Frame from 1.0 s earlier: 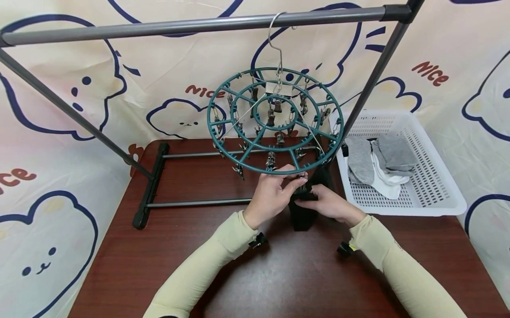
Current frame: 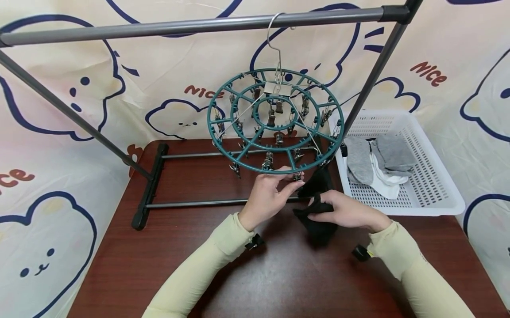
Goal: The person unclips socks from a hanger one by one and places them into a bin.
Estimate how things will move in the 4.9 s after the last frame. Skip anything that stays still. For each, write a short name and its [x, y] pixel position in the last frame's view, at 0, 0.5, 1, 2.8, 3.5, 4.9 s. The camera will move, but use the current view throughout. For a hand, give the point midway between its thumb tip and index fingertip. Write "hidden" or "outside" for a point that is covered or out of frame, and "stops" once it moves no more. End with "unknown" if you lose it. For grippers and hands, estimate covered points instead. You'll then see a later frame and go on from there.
black sock: [318, 223] [361, 185] [373, 151] [359, 157] stops
left hand: [298, 180] [297, 179] [297, 180] [296, 178] [293, 177] [278, 174]
right hand: [305, 218] [342, 171] [357, 139] [354, 141] [349, 156] [323, 171]

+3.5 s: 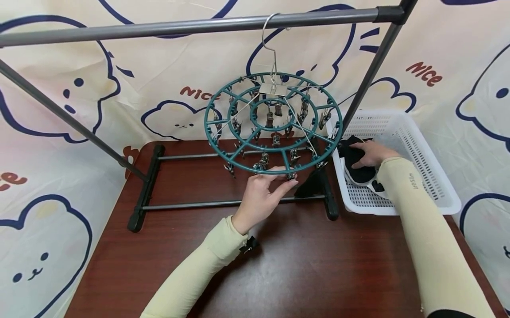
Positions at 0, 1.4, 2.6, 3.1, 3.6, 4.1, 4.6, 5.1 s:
black sock: [312, 183] [312, 183] [290, 204] [289, 207] [287, 208] [287, 208] [289, 212] [295, 220]
left hand: [290, 178] [275, 175] [250, 184] [278, 184] [286, 182] [286, 183] [284, 181] [282, 181]
right hand: [346, 156] [320, 172] [286, 192] [281, 196] [279, 195] [279, 195] [281, 199] [285, 209]

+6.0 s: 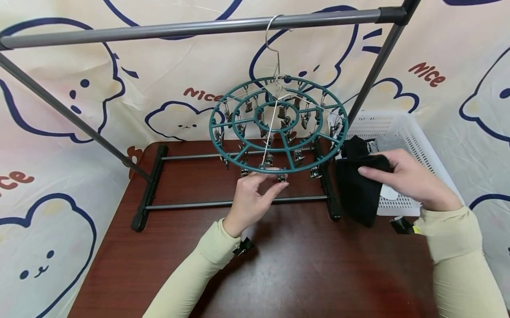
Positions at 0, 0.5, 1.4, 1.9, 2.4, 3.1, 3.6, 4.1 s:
black sock: [360, 187] [372, 161] [363, 163] [362, 158] [361, 155] [361, 162] [361, 162] hidden
right hand: [355, 172] [371, 150] [360, 143] [356, 139] [354, 136] [355, 143] [351, 151] unknown

